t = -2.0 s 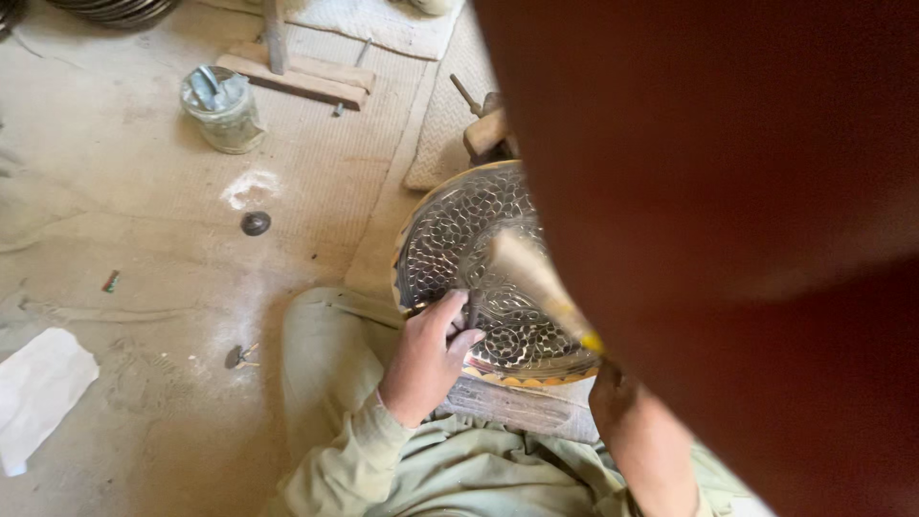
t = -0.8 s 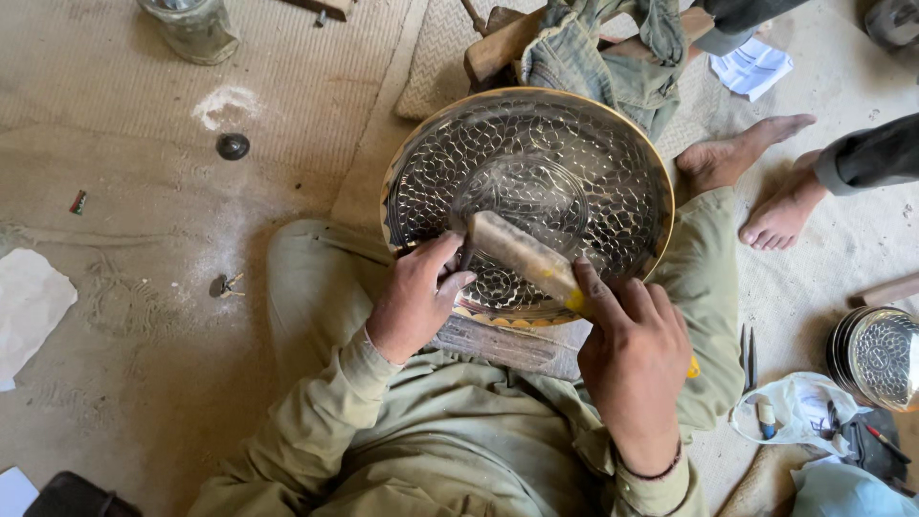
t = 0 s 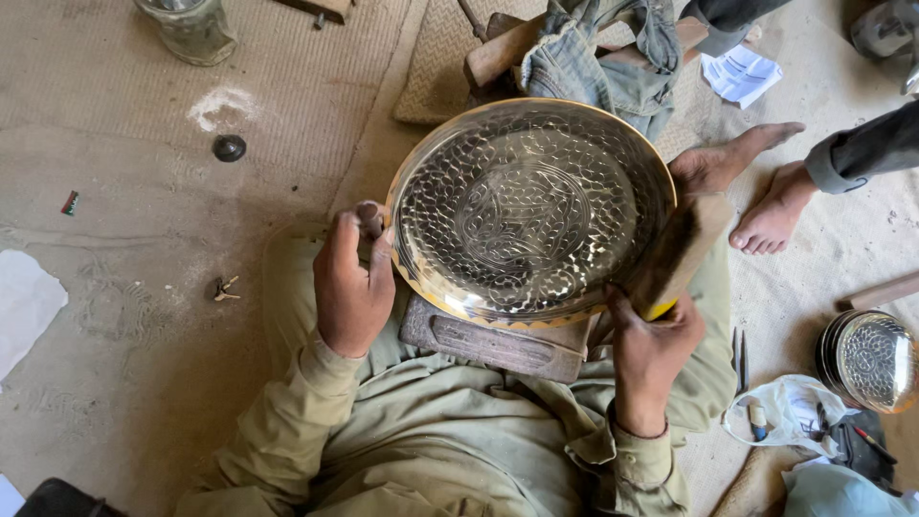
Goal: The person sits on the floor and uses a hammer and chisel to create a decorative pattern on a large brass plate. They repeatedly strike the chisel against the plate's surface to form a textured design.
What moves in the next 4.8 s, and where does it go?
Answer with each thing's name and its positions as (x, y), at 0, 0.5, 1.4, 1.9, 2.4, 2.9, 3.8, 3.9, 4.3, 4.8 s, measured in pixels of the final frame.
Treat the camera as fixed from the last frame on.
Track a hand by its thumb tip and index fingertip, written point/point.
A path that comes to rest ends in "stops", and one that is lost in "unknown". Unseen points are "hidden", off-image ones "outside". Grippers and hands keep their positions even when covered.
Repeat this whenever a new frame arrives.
wooden mallet stick with yellow handle: (678, 261) (724, 407) (585, 280) (598, 284) (596, 310) (580, 279) (586, 289) (583, 279) (587, 284) (587, 291)
small metal chisel: (369, 230) (458, 260) hidden hidden hidden hidden hidden hidden hidden hidden
left hand: (384, 235)/(381, 215) (482, 275)/(474, 257) (526, 273)/(534, 253) (526, 270)/(534, 243) (532, 302)/(531, 288) (522, 269)/(526, 251) (518, 271)/(523, 252) (519, 269)/(519, 255) (518, 269)/(527, 253) (512, 270)/(527, 249)
right hand: (613, 290)/(630, 281) (602, 357)/(637, 346) (630, 332)/(640, 286) (633, 332)/(638, 276) (641, 369)/(647, 316) (625, 333)/(627, 280) (616, 331)/(626, 283) (623, 330)/(632, 282) (622, 331)/(628, 278) (619, 334)/(623, 277)

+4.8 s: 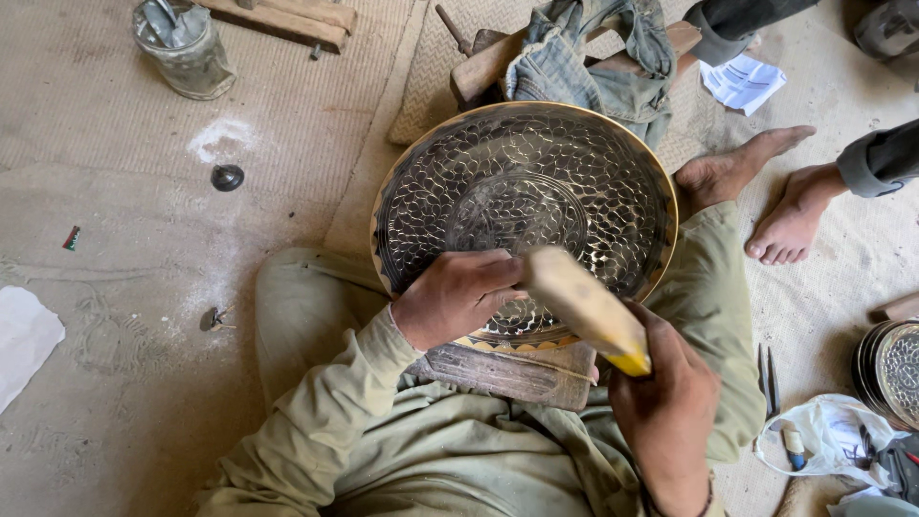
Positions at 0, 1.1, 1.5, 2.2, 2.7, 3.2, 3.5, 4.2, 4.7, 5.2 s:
wooden mallet stick with yellow handle: (596, 317) (587, 306) (617, 351) (570, 296) (571, 298) (579, 305) (566, 296) (572, 291) (582, 290) (564, 290)
left hand: (518, 298)/(532, 275) (523, 298)/(530, 281) (507, 285)/(507, 260) (517, 291)/(514, 274) (513, 292)/(511, 275) (511, 292)/(516, 261) (514, 292)/(510, 277) stops
right hand: (633, 362)/(633, 302) (624, 350)/(635, 300) (619, 363)/(631, 324) (616, 353)/(625, 298) (618, 350)/(625, 294) (616, 349)/(619, 295) (617, 352)/(622, 296) (624, 346)/(627, 287) (620, 345)/(626, 294) (623, 343)/(623, 294)

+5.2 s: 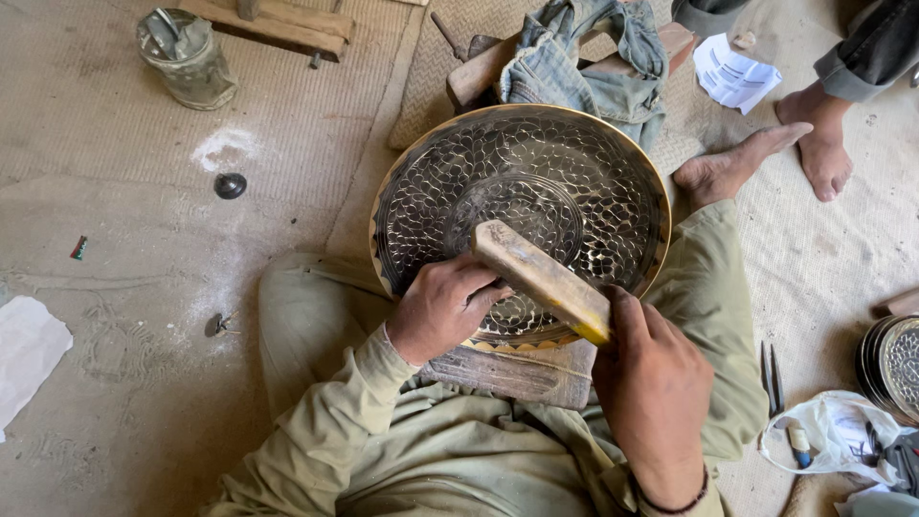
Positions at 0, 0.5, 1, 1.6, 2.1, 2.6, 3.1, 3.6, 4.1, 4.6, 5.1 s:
wooden mallet stick with yellow handle: (557, 289) (555, 294) (596, 303) (574, 295) (565, 300) (579, 298) (568, 288) (558, 292) (581, 290) (555, 295) (578, 301)

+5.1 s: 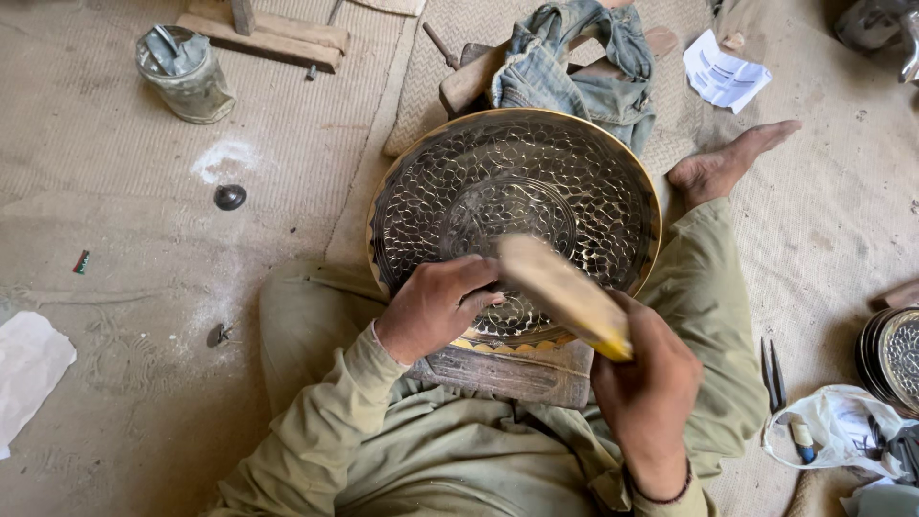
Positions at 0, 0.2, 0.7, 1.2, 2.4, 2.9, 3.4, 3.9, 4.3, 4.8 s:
wooden mallet stick with yellow handle: (574, 303) (566, 290) (588, 301) (674, 416) (577, 295) (570, 298) (562, 298) (569, 300) (578, 322) (567, 302)
small metal chisel: (497, 284) (504, 284) (506, 281) (470, 269) (507, 277) (506, 276) (505, 275) (506, 280) (484, 284) (493, 268)
left hand: (502, 296)/(501, 271) (501, 297)/(495, 278) (502, 299)/(504, 278) (482, 276)/(478, 265) (502, 295)/(506, 266) (506, 295)/(507, 263) (505, 296)/(500, 271) (501, 298)/(507, 270) (492, 287)/(494, 269) (495, 289)/(496, 262)
right hand: (609, 334)/(609, 297) (613, 342)/(615, 302) (606, 347)/(612, 301) (571, 366)/(587, 357) (601, 367)/(630, 330) (596, 371)/(627, 335) (590, 373)/(624, 338) (590, 372)/(620, 338) (600, 384)/(634, 350) (603, 374)/(631, 339)

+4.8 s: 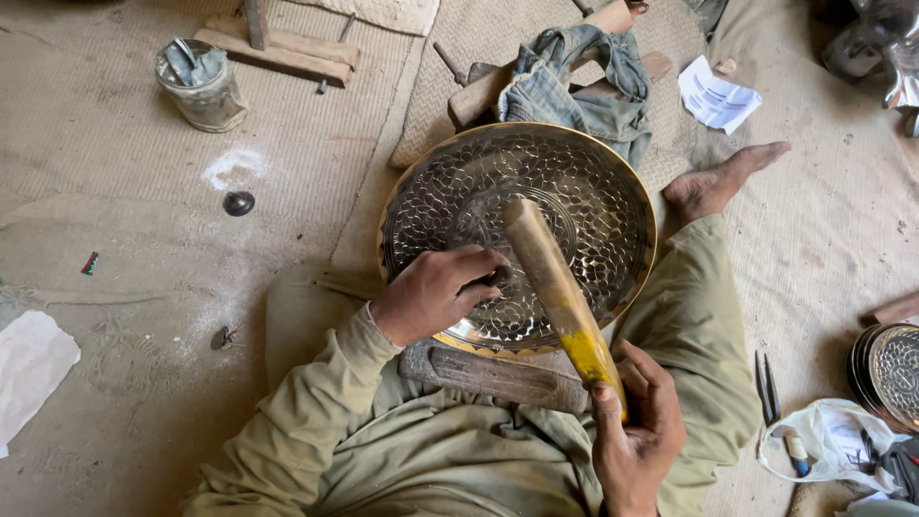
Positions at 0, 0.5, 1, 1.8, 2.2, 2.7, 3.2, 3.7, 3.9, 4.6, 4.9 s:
wooden mallet stick with yellow handle: (566, 309) (628, 325) (564, 317) (546, 319) (562, 313) (548, 319) (558, 313) (570, 305) (571, 306) (562, 320) (569, 311)
small metal chisel: (495, 274) (474, 289) (488, 289) (478, 295) (486, 295) (479, 298) (483, 291) stops
left hand: (496, 294)/(498, 268) (494, 308)/(489, 285) (495, 311)/(492, 277) (495, 313)/(490, 285) (495, 311)/(493, 284) (495, 316)/(492, 288) (495, 312)/(493, 278) (495, 310)/(492, 281) (494, 313)/(491, 282) (493, 313)/(490, 287) (494, 310)/(493, 280)
right hand: (601, 380)/(628, 346) (575, 372)/(600, 354) (580, 396)/(614, 356) (579, 387)/(607, 355) (582, 389)/(609, 360) (584, 386)/(614, 360) (581, 382)/(609, 358) (585, 378)/(616, 354) (587, 381)/(617, 357) stops

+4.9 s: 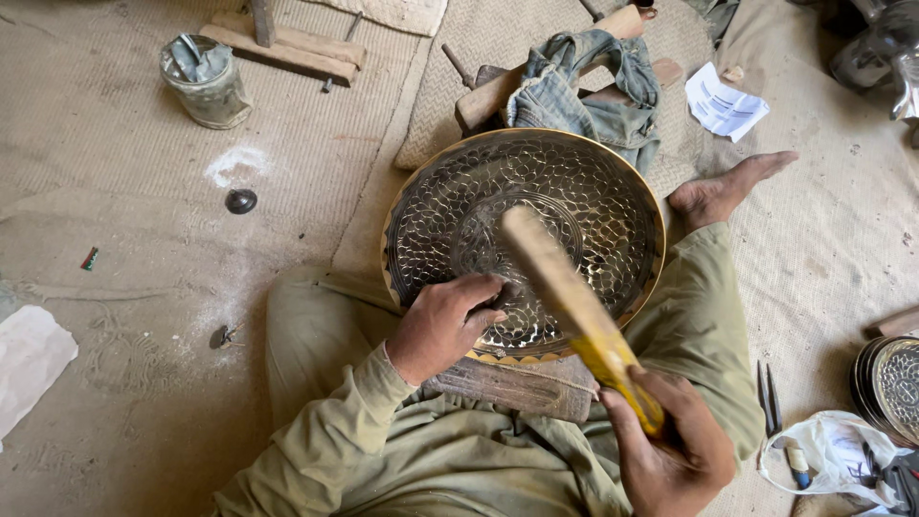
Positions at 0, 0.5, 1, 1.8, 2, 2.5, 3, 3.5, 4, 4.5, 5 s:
wooden mallet stick with yellow handle: (583, 317) (592, 317) (567, 330) (576, 335) (589, 327) (585, 326) (570, 334) (592, 326) (575, 334) (597, 319) (572, 331)
right hand: (603, 391)/(635, 369) (608, 395)/(640, 376) (592, 407)/(625, 386) (619, 398)/(643, 380) (625, 398)/(652, 381) (610, 398)/(633, 381) (609, 398)/(633, 382) (614, 398)/(634, 381) (608, 399)/(629, 381) (614, 393)/(636, 377) (614, 395)/(634, 381)

